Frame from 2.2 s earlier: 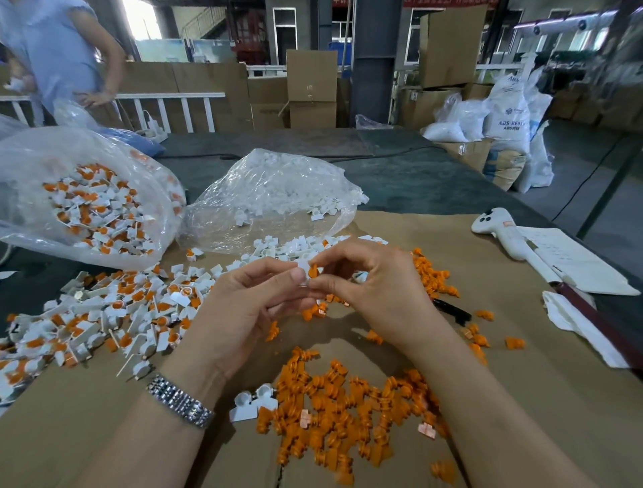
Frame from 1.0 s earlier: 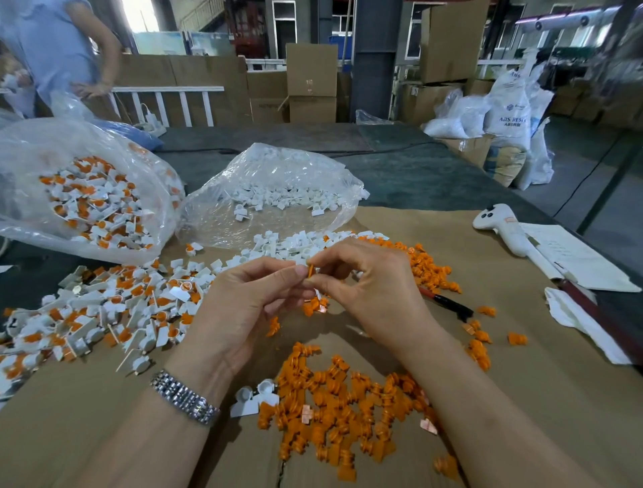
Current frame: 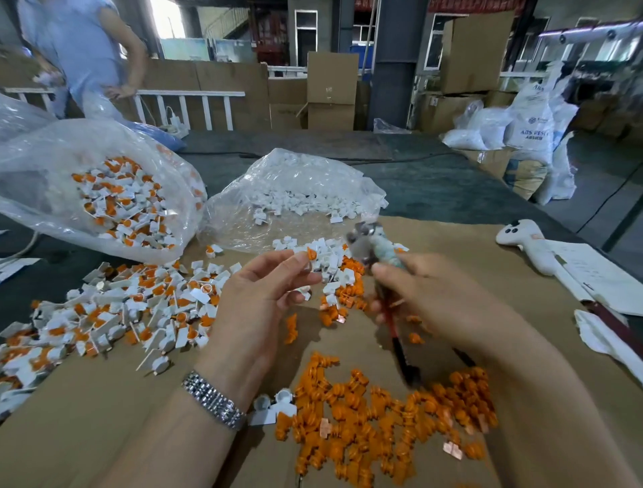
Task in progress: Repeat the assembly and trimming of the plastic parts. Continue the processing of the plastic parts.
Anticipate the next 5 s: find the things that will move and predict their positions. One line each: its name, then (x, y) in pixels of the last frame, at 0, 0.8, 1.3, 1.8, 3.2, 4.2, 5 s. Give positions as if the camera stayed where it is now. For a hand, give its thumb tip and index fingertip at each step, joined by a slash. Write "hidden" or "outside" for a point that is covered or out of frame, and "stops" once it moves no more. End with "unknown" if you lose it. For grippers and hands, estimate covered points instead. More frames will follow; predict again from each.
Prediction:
cutting pliers with red and black handles: (386, 287) (342, 307) (328, 283) (344, 287) (407, 284) (504, 318) (504, 318)
white plastic part: hidden hidden hidden hidden hidden (340, 310) (328, 292)
left hand: (306, 256)/(301, 251) (305, 254)/(305, 257) (302, 259)/(301, 265) (305, 255)/(303, 259) (301, 287)/(315, 262) (339, 304)/(336, 306) (336, 300)/(331, 292)
right hand: (373, 264)/(372, 294) (324, 274)/(331, 308) (306, 276)/(339, 307) (319, 271)/(333, 309) (374, 285)/(405, 278) (350, 313)/(355, 304) (355, 285)/(353, 284)

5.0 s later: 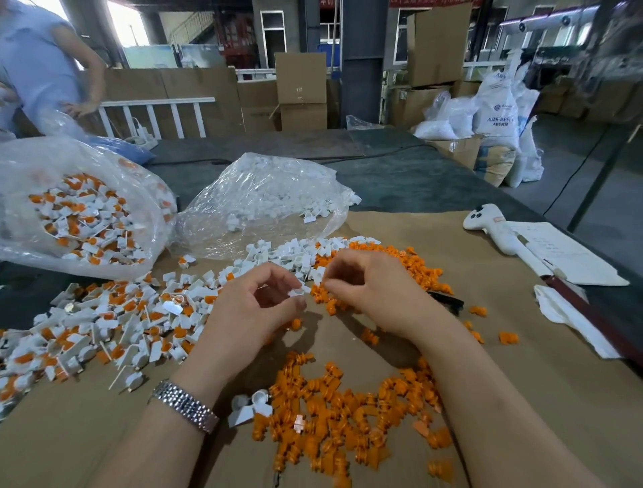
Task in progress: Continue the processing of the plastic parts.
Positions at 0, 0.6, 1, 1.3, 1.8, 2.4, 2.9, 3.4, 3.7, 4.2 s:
cutting pliers with red and black handles: (440, 299) (440, 299) (440, 299) (440, 299) (440, 299) (440, 299) (440, 299) (370, 287) (353, 285) (325, 297)
white plastic part: (297, 292) (302, 280) (298, 279) (289, 269) (291, 275) (289, 276) (296, 282) (278, 275) (269, 263) (272, 264)
orange plastic insert: hidden (308, 275) (306, 278) (300, 267) (301, 268) (298, 272) (297, 278) (281, 268) (272, 256) (276, 259)
left hand: (306, 299)/(301, 291) (300, 283)/(297, 270) (294, 294)/(304, 280) (291, 288)/(293, 269) (292, 279)/(294, 269) (288, 279)/(291, 272) (291, 286)/(288, 283) (279, 273)/(275, 267) (268, 257)/(267, 256) (274, 261)/(269, 263)
right hand: (324, 282)/(322, 282) (312, 275)/(312, 277) (317, 275)/(311, 271) (309, 281)/(306, 260) (307, 274)/(304, 259) (305, 278)/(299, 262) (301, 289)/(298, 264) (363, 298)/(384, 293) (333, 281)/(348, 305) (301, 293)/(324, 317)

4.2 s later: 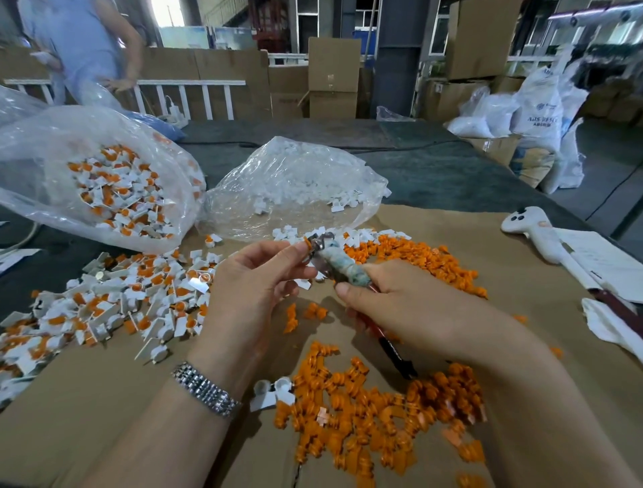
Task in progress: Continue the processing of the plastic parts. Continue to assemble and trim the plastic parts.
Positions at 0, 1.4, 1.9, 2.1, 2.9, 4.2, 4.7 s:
cutting pliers with red and black handles: (364, 288) (402, 273) (472, 300) stops
white plastic part: (304, 250) (302, 282) hidden hidden hidden hidden hidden
orange plastic insert: (308, 244) (301, 275) hidden hidden hidden hidden hidden
left hand: (307, 246)/(301, 247) (294, 258)/(296, 264) (305, 275)/(315, 247) (311, 282)/(326, 271) (328, 291)/(343, 289) (334, 279)/(337, 267) (332, 277)/(337, 256)
right hand: (333, 282)/(356, 309) (380, 274)/(405, 261) (358, 300)/(360, 295) (361, 295)/(362, 291) (368, 282)/(367, 278) (353, 265)/(344, 264) (349, 269)/(339, 256)

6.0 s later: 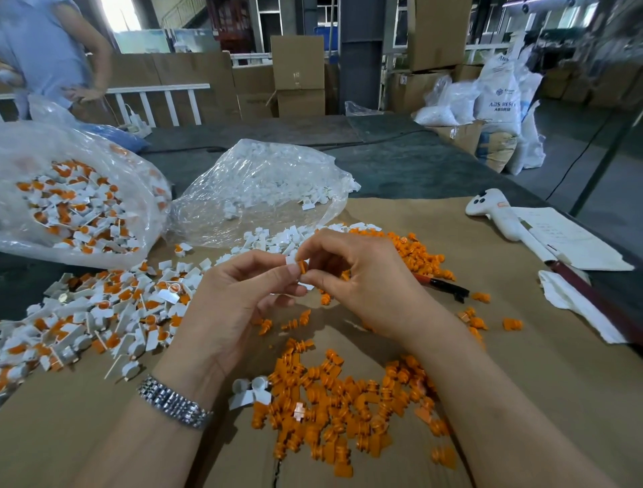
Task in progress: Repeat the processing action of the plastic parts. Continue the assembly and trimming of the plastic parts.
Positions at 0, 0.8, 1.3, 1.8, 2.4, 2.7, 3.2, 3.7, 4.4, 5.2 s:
cutting pliers with red and black handles: (430, 281) (371, 253) (325, 281) (311, 278) (383, 257) (376, 251) (391, 311) stops
white plastic part: (293, 264) (272, 255) (266, 244) (267, 249) hidden hidden hidden hidden hidden hidden
orange plastic insert: (302, 267) (280, 255) (275, 245) (274, 247) hidden hidden hidden hidden hidden hidden
orange plastic insert: hidden hidden hidden hidden hidden hidden hidden hidden (330, 249) (324, 277)
left hand: (300, 274)/(296, 266) (280, 258)/(271, 252) (273, 247)/(264, 245) (272, 250)/(269, 250) (212, 265)/(218, 251) (262, 259)/(277, 236) (302, 282)/(310, 268) (317, 278)/(324, 264) (310, 285)/(309, 269) (314, 279)/(321, 267)
right hand: (304, 276)/(299, 261) (368, 255)/(384, 271) (300, 278)/(327, 305) (294, 275)/(323, 299) (367, 261)/(396, 256) (356, 255)/(376, 237) (328, 276)/(320, 260) (339, 270)/(336, 258) (334, 257)/(329, 242) (323, 265)/(318, 262)

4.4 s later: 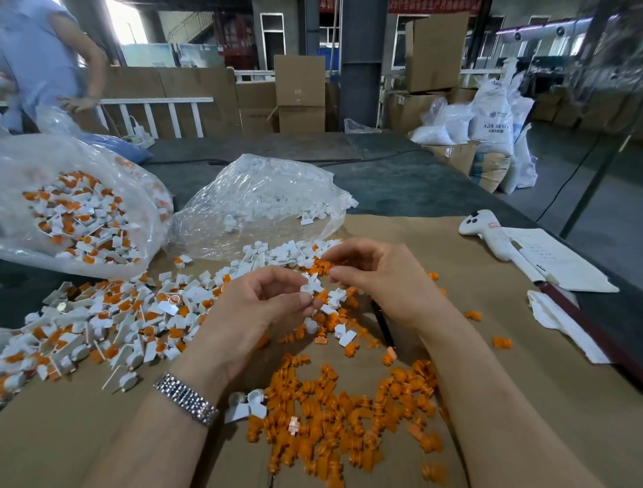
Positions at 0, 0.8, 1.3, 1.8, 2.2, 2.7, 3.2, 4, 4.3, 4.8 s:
cutting pliers with red and black handles: (380, 317) (380, 317) (380, 317) (380, 317) (380, 317) (380, 317) (376, 294) (316, 296) (316, 300) (324, 293)
white plastic part: (307, 290) (312, 286) (296, 274) (296, 277) (297, 272) (293, 278) (281, 272) (262, 259) (264, 260) (256, 251)
orange plastic insert: (327, 266) (321, 293) (307, 272) (307, 272) (306, 272) (301, 282) (285, 266) (267, 253) (269, 256) (262, 250)
left hand: (307, 300)/(306, 285) (310, 294)/(318, 283) (297, 287)/(311, 272) (296, 283)/(298, 270) (297, 274)/(300, 268) (301, 283)/(291, 276) (282, 267)/(282, 265) (267, 254)/(260, 254) (266, 256)/(262, 258) (254, 253)/(254, 254)
right hand: (331, 273)/(326, 258) (320, 280)/(315, 278) (313, 284)/(303, 263) (311, 282)/(307, 265) (308, 281)/(309, 262) (299, 294)/(300, 270) (363, 300)/(399, 288) (309, 293)/(311, 322) (303, 294)/(315, 327) (306, 289)/(312, 315)

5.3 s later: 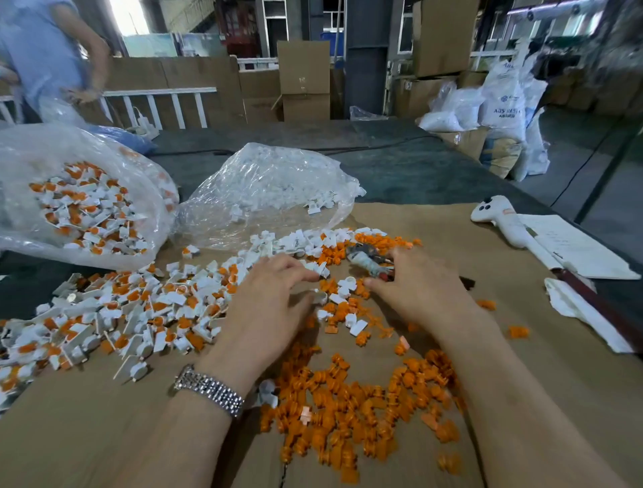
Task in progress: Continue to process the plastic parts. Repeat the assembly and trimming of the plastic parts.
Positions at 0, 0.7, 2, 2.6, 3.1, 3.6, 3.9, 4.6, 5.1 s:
cutting pliers with red and black handles: (385, 274) (459, 300) (459, 300) (459, 300) (459, 300) (459, 300) (459, 300) (459, 300) (383, 284)
white plastic part: hidden (307, 282) (317, 281) (312, 259) (309, 255) (310, 256) (309, 256) (306, 266) (296, 259)
orange plastic insert: hidden hidden hidden (324, 255) (320, 255) (320, 253) (319, 255) (314, 265) (298, 251)
left hand: (315, 285)/(320, 271) (315, 286)/(314, 272) (330, 288)/(326, 243) (310, 272)/(316, 256) (306, 272)/(311, 255) (312, 264)/(311, 249) (315, 259)/(310, 256) (310, 271)/(305, 270) (295, 254)/(292, 250)
right hand: (362, 277)/(390, 267) (326, 304)/(335, 299) (327, 274)/(329, 279) (324, 265)/(320, 248) (322, 265)/(322, 245) (321, 262)/(323, 245) (321, 262)/(321, 246) (314, 276)/(312, 251) (375, 298)/(405, 289)

